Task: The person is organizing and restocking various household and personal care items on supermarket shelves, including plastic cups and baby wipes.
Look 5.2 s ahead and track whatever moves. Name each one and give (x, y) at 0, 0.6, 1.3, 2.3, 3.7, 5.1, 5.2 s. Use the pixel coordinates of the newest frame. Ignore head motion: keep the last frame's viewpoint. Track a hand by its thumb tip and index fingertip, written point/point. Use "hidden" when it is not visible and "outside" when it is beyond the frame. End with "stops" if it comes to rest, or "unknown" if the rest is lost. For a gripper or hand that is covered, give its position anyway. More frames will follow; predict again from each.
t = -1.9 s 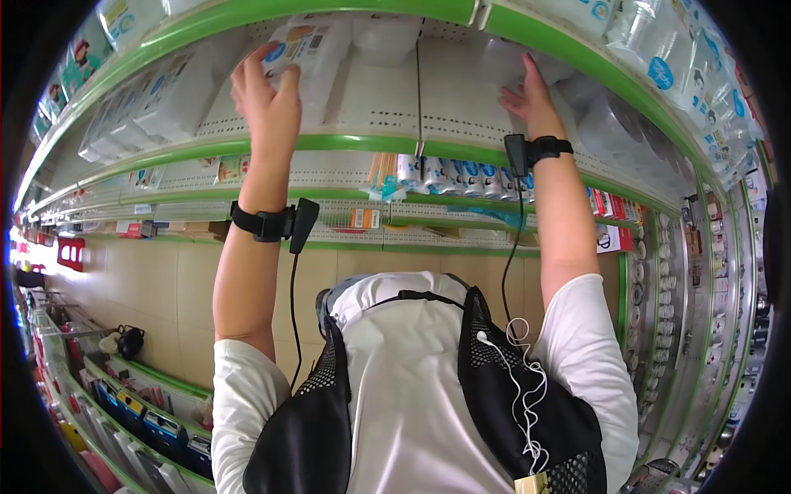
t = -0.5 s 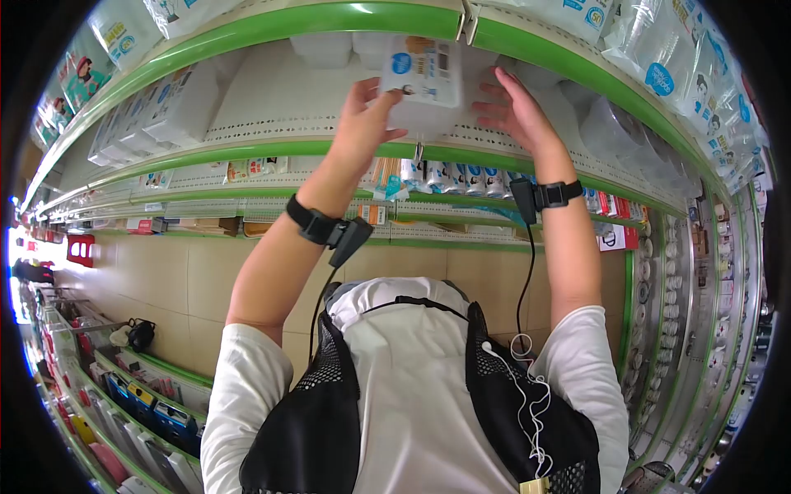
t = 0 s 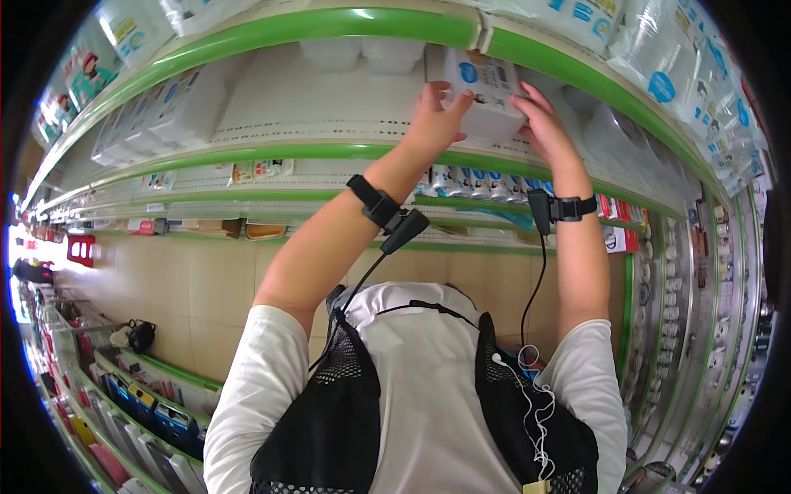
clear plastic container pack with blue label: (192, 109) (192, 109) (192, 109) (223, 99) (309, 77) stops
clear plastic container pack with blue label: hidden hidden hidden (154, 121) (204, 78) (267, 76) (266, 79)
left hand: (471, 91)/(450, 86) (323, 99)/(342, 85) (129, 164)/(132, 145) (181, 154)/(174, 128) (185, 77)/(183, 73) (264, 109)/(260, 92) (263, 112)/(259, 95)
right hand: (515, 95)/(514, 82) (499, 115)/(510, 94) (200, 151)/(211, 129) (221, 102)/(237, 89) (212, 75)/(231, 51) (299, 98)/(296, 75) (292, 103)/(292, 83)

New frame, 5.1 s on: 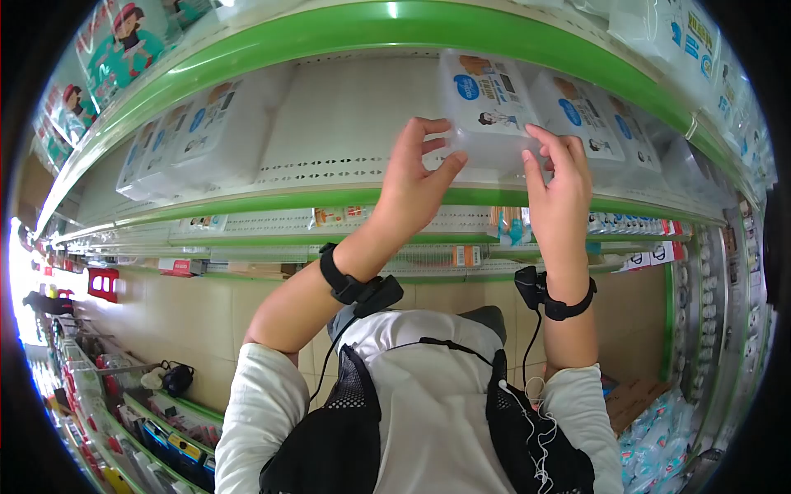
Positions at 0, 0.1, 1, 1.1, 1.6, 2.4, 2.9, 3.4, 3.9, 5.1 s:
clear plastic container pack with blue label: (488, 111) (486, 115) (494, 126) stops
clear plastic container pack with blue label: (222, 133) (222, 133) (222, 133) (222, 133) (256, 138) (365, 78) (365, 84) hidden hidden hidden
clear plastic container pack with blue label: (171, 148) (171, 148) (171, 148) (171, 148) (171, 148) (171, 148) (171, 148) (185, 168) (270, 127) hidden
left hand: (464, 154)/(446, 127) (464, 159)/(446, 130) (189, 202)/(168, 177) (184, 196)/(165, 177) (206, 201)/(187, 176) (328, 65)/(325, 51) (147, 175)/(140, 157) (140, 195)/(132, 176) (204, 187)/(197, 155) (219, 192)/(222, 160)
right hand: (531, 152)/(538, 124) (523, 156)/(529, 132) (225, 171)/(243, 128) (200, 164)/(226, 124) (233, 184)/(253, 128) (373, 46)/(392, 21) (350, 41)/(359, 23) (166, 160)/(196, 123) (263, 125)/(294, 87) (346, 137)/(345, 113)

